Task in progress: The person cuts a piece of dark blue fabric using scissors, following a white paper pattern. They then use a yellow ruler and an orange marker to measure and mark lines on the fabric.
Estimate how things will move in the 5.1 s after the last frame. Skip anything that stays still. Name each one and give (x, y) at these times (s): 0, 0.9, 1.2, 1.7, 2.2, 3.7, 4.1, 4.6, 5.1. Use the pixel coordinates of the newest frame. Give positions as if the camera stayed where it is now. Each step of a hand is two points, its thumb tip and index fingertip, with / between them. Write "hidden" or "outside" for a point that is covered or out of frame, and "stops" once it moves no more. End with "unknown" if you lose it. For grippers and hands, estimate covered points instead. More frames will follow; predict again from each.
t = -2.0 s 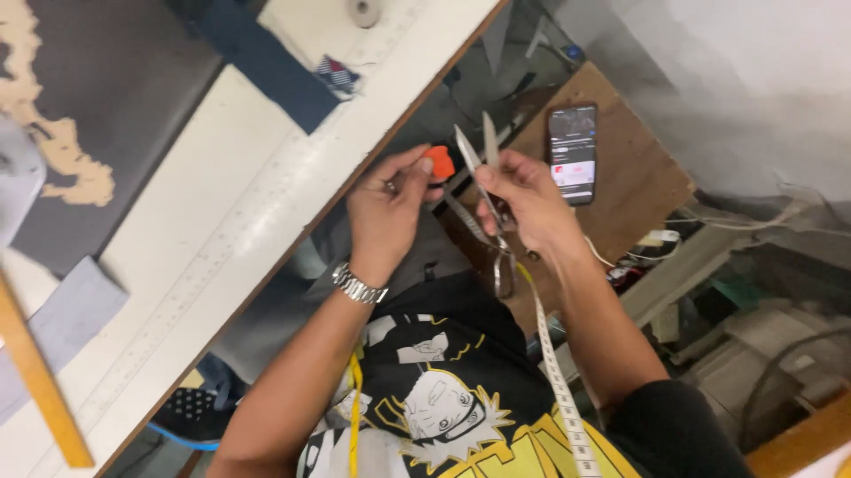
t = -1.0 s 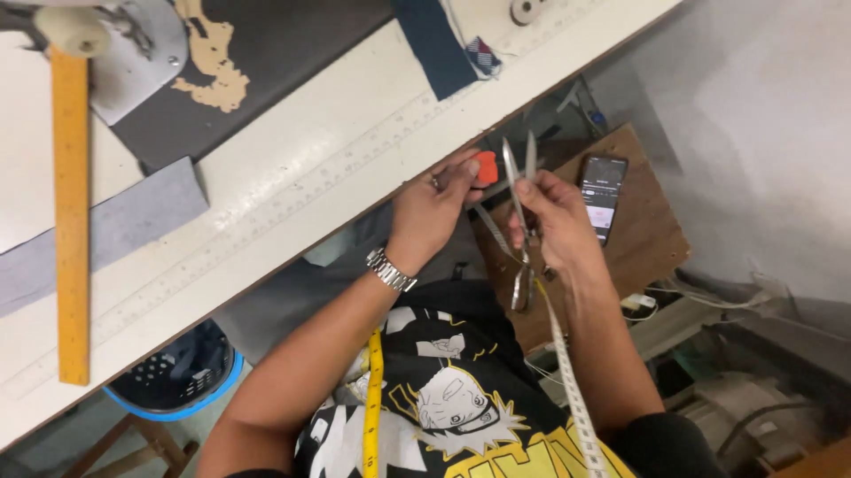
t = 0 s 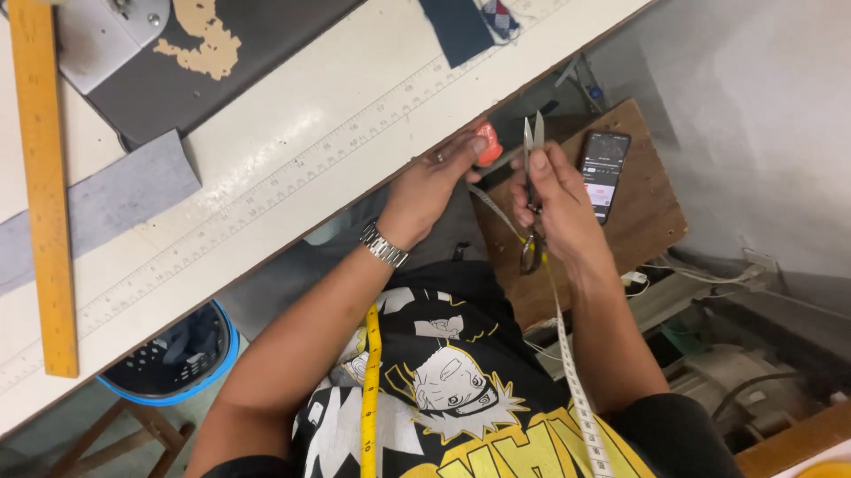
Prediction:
metal scissors: (533, 194) (544, 198) (534, 197) (538, 194) (542, 195) (540, 190) (644, 150) (415, 6) outside
orange tailor's chalk: (487, 145) (493, 133) (492, 134) (493, 134) (490, 137) (498, 126) (520, 193) (139, 355) (67, 362)
left hand: (484, 139)/(479, 136) (481, 126)/(486, 124) (480, 131)/(486, 127) (483, 130)/(492, 133) (482, 132)/(493, 151) (486, 117)/(495, 120) (521, 202)/(530, 174) (136, 359)/(132, 335) (70, 370)/(60, 372)
right hand: (539, 150)/(514, 161) (528, 160)/(530, 166) (513, 162)/(519, 167) (520, 157)/(525, 163) (526, 155)/(532, 163) (523, 159)/(530, 161) (658, 126)/(640, 137) (375, 48)/(417, 44) outside

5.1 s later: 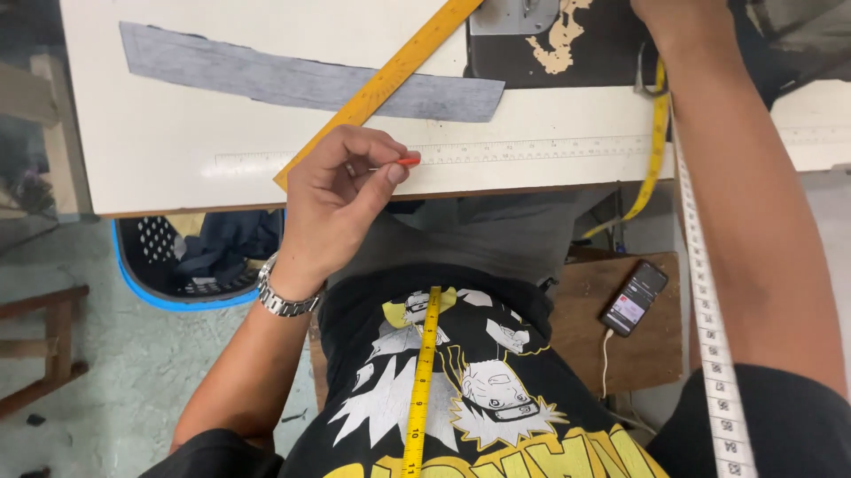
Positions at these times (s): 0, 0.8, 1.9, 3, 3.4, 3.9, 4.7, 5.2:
metal scissors: (649, 66) (659, 84) stops
orange tailor's chalk: (406, 159) (578, 217) (679, 116) (527, 141) (539, 142) (510, 130) (424, 83) (416, 73)
yellow ruler: (383, 86) (383, 86) (383, 86) (362, 72) (404, 130) (410, 124) (395, 127) (397, 133)
grey-blue fabric strip: (308, 82) (308, 82) (308, 82) (308, 82) (308, 82) (250, 158) (238, 179) (236, 180)
left hand: (399, 166)/(395, 163) (559, 213)/(567, 212) (659, 109)/(669, 110) (301, 121)/(312, 85) (398, 169)/(406, 140) (418, 147)/(410, 83) (400, 146)/(390, 85) (402, 145)/(393, 81)
right hand: (619, 4)/outside (747, 105)/(730, 104) (730, 440)/(701, 390) (529, 152)/(534, 127) (550, 129)/(556, 139) (507, 133)/(524, 123) (421, 76)/(431, 64) (416, 62)/(420, 53)

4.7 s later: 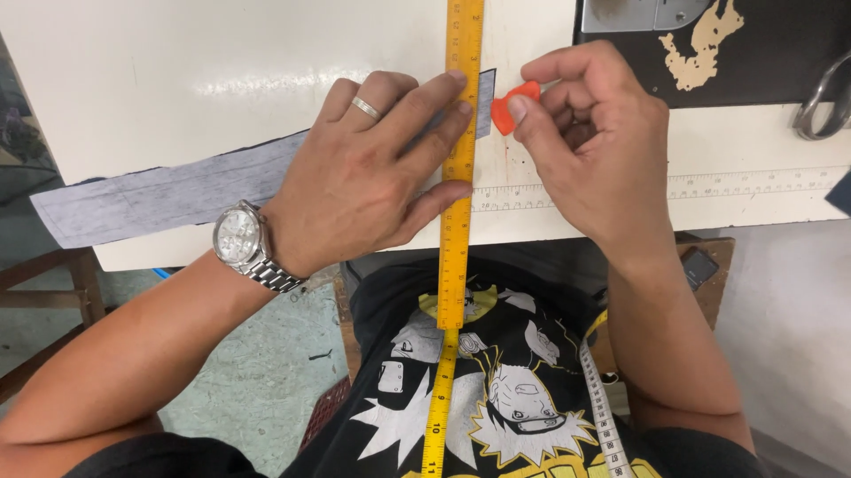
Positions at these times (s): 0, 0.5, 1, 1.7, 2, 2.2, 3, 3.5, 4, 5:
orange tailor's chalk: (512, 108) (502, 92) (496, 81) (509, 108) (515, 83) (507, 99) (503, 109) (496, 83) (488, 186) (569, 320)
yellow ruler: (459, 146) (460, 153) (461, 157) (461, 159) (462, 161) (461, 164) (462, 169) (463, 167) (455, 168) (616, 149)
grey-blue fabric strip: (259, 173) (256, 172) (257, 172) (254, 169) (255, 167) (257, 168) (261, 167) (262, 163) (246, 172) (411, 95)
left hand: (473, 188)/(463, 105) (474, 186)/(468, 100) (469, 190)/(468, 100) (469, 187)/(460, 104) (468, 186)/(464, 97) (464, 183)/(460, 100) (468, 164)/(460, 109) (471, 173)/(462, 101) (483, 178)/(456, 112) (399, 104)/(398, 62)
right hand: (508, 98)/(525, 81) (504, 76)/(512, 65) (502, 65)/(503, 57) (517, 91)/(517, 85) (523, 69)/(523, 67) (510, 84)/(505, 84) (510, 95)/(512, 89) (514, 67)/(516, 97) (503, 181)/(498, 177) (583, 322)/(583, 302)

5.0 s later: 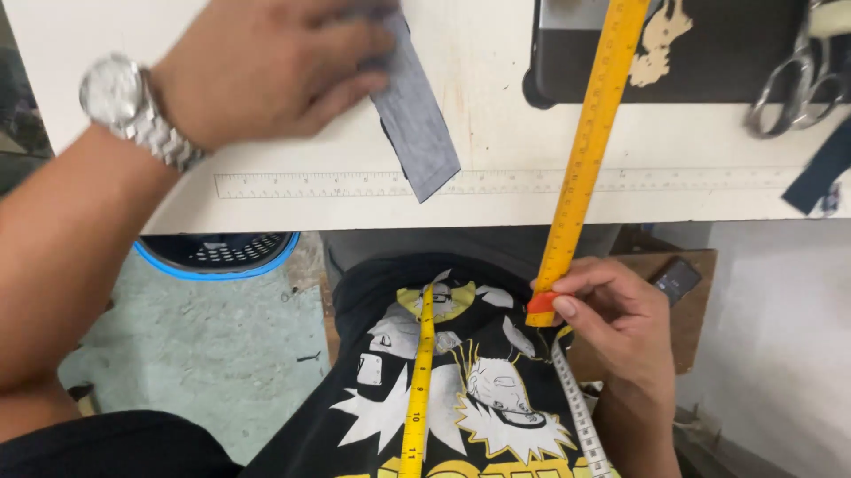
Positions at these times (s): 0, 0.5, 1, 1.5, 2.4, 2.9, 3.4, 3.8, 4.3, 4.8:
orange tailor's chalk: (543, 304) (457, 313) (463, 303) (513, 134) (465, 97) (506, 113) (486, 104) (482, 108) (473, 106) (469, 76)
yellow ruler: (590, 139) (433, 153) (438, 159) (442, 158) (445, 160) stops
grey-blue fabric strip: (396, 80) (226, 50) (245, 50) (255, 52) (266, 60) (268, 55) (268, 58) stops
left hand: (381, 83)/(383, 45) (435, 161)/(427, 96) (460, 185)/(439, 107) (463, 183)/(442, 104) (467, 181)/(446, 101) (470, 179)/(446, 103) (467, 178)/(446, 99) (469, 178)/(445, 99) (467, 174)/(453, 109) (469, 178)/(446, 109)
right hand: (556, 307)/(557, 287) (466, 311)/(462, 302) (479, 302)/(473, 293) (520, 117)/(532, 107) (472, 67)/(472, 74) (516, 99)/(512, 89) (491, 80)/(495, 77) (484, 91)/(486, 83) (481, 93)/(483, 77) (482, 51)/(506, 96)

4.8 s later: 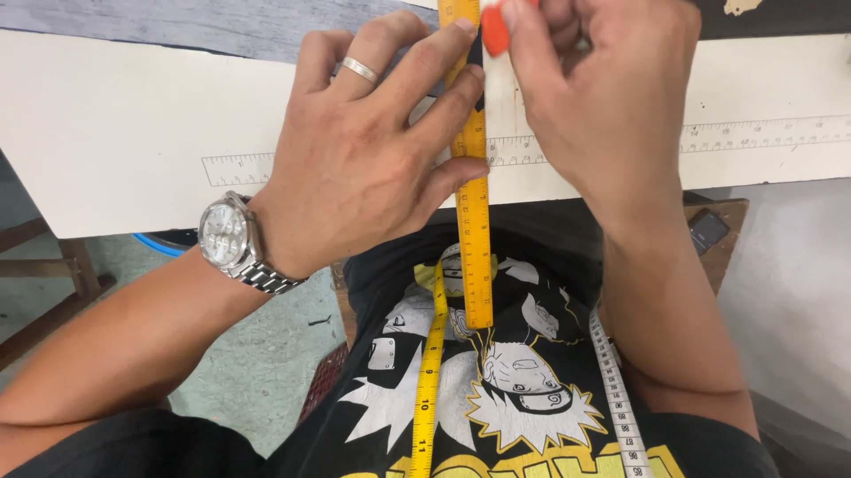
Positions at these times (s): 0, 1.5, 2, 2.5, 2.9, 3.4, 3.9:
orange tailor's chalk: (497, 27) (533, 276) (564, 145) (560, 175) (480, 184) (500, 164) (541, 182)
yellow ruler: (469, 143) (594, 59) outside outside outside outside outside
grey-blue fabric strip: (237, 24) (221, 15) outside outside outside outside outside
left hand: (496, 158)/(471, 74) (304, 86)/(258, 16) (391, 103)/(383, 49) (371, 84)/(375, 8) (410, 33)/outside (418, 8)/outside (455, 1)/outside
right hand: outside/(546, 53) (544, 279)/(539, 266) (575, 156)/(571, 135) (575, 182)/(573, 163) (497, 194)/(489, 170) (505, 182)/(514, 163) (549, 189)/(539, 165)

